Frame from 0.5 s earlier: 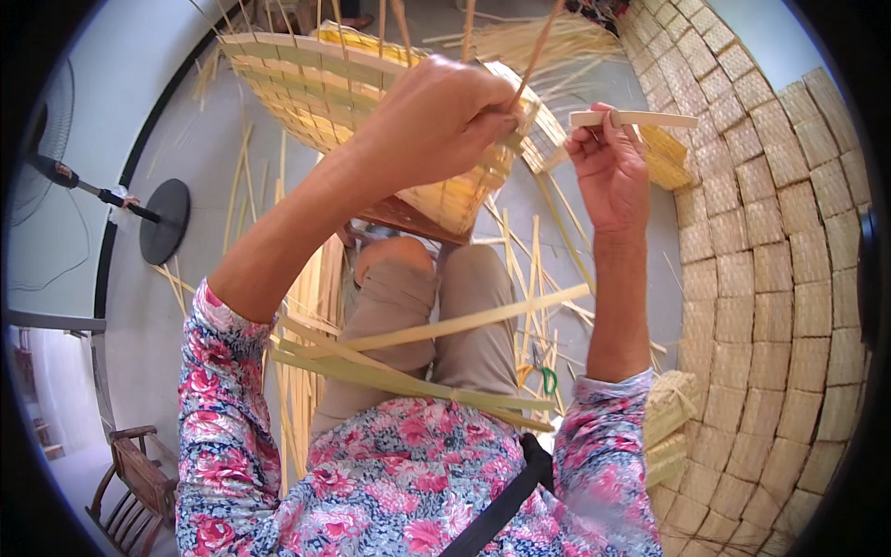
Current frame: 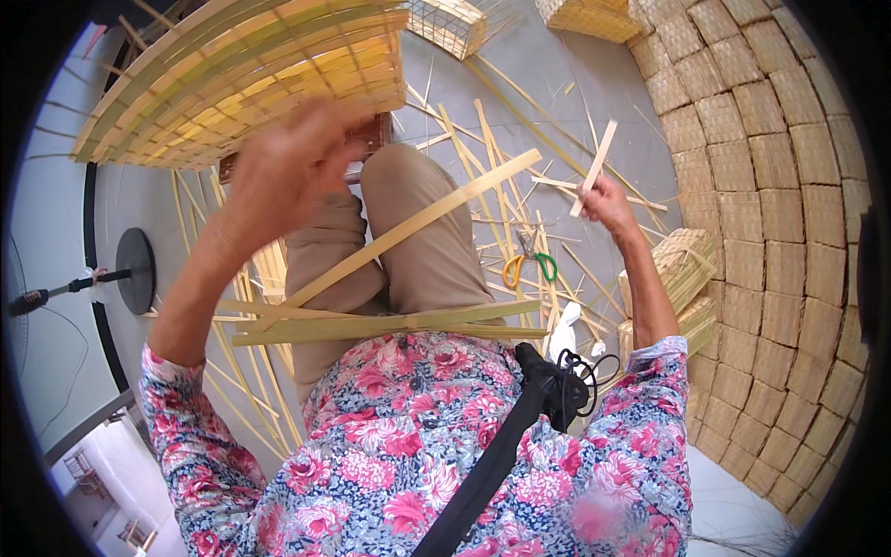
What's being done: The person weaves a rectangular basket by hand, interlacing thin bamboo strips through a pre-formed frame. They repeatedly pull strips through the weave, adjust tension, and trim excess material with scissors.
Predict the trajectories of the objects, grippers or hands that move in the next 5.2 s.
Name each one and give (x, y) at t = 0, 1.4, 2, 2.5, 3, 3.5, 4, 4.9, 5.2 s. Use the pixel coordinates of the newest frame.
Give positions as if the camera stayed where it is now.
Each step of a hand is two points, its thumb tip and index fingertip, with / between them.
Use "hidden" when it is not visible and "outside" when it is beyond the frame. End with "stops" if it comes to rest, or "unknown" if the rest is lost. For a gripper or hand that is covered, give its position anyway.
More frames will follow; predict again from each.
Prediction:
long yellow-green bamboo strip: (473, 188) (473, 188) (473, 188) (473, 188) (473, 188) (504, 200) (534, 167) (686, 47) outside
bunch of green and pale bamboo strips: (390, 313) (409, 337) (417, 357) (424, 369) (439, 368) (456, 380) (437, 354) (350, 321) (350, 321)
left hand: (354, 151)/(357, 124) (361, 323)/(355, 315) (384, 351)/(358, 350) (384, 368)/(343, 358) (395, 372)/(374, 371) (397, 382)/(394, 366) (385, 366)/(370, 357) (195, 179)/(198, 167) (84, 97)/(79, 87)
right hand: (578, 190)/(579, 194) (524, 274)/(521, 272) (519, 270)/(518, 267) (504, 272)/(497, 270) (496, 269)/(497, 264) (482, 271)/(480, 269) (512, 213)/(508, 206) (663, 78)/(656, 74) outside

